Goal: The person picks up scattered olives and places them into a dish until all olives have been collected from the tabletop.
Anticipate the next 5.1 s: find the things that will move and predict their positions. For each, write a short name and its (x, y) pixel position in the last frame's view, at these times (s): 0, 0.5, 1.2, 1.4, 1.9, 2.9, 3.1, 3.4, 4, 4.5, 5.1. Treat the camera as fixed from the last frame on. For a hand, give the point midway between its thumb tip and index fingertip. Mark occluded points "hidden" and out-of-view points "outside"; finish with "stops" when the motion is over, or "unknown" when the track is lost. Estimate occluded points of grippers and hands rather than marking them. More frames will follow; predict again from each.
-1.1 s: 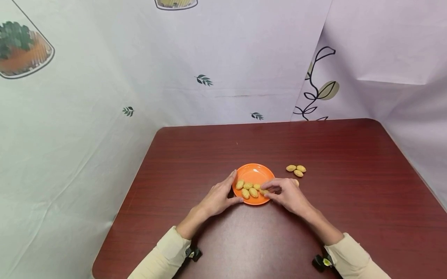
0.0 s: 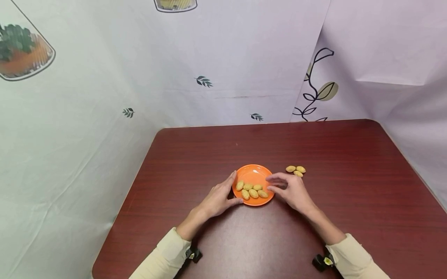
yellow-green olive: (301, 169) (301, 169) (301, 169) (301, 169) (299, 168) (292, 165) (283, 170) (272, 182) (267, 188) stops
right hand: (265, 187) (279, 173) (296, 164) (297, 165) (298, 167) (290, 165) (281, 170) (268, 183) (264, 188) (267, 184) (288, 168)

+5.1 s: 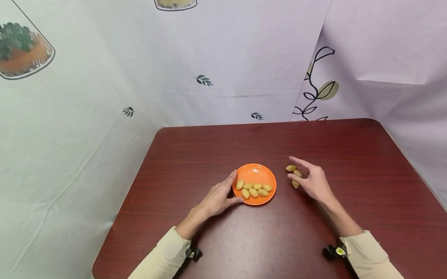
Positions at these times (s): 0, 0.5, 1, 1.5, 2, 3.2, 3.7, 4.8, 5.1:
yellow-green olive: (298, 173) (297, 173) (297, 172) (297, 172) (298, 170) (281, 169) (272, 172) (266, 181) (266, 182)
right hand: (288, 168) (295, 170) (295, 171) (295, 170) (295, 168) (278, 168) (268, 172) (264, 181) (265, 181)

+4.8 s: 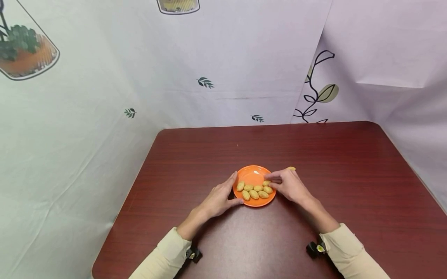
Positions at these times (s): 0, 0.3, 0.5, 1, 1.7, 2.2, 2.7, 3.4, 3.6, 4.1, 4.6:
yellow-green olive: (292, 168) (292, 168) (292, 168) (292, 168) (292, 168) (290, 170) (289, 168) (275, 169) (270, 172) (259, 179) (257, 182)
right hand: (265, 183) (266, 182) (268, 181) (285, 166) (290, 167) (288, 169) (289, 168) (274, 170) (267, 173) (256, 180) (255, 183)

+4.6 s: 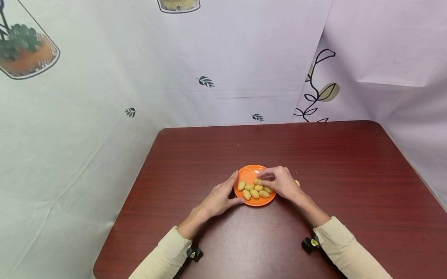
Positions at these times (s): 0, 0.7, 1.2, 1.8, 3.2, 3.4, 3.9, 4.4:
yellow-green olive: (298, 183) (298, 183) (298, 183) (295, 183) (254, 177) (252, 178) (249, 181) (249, 182)
right hand: (255, 182) (282, 164) (292, 176) (291, 184) (251, 178) (248, 179) (246, 182) (252, 174)

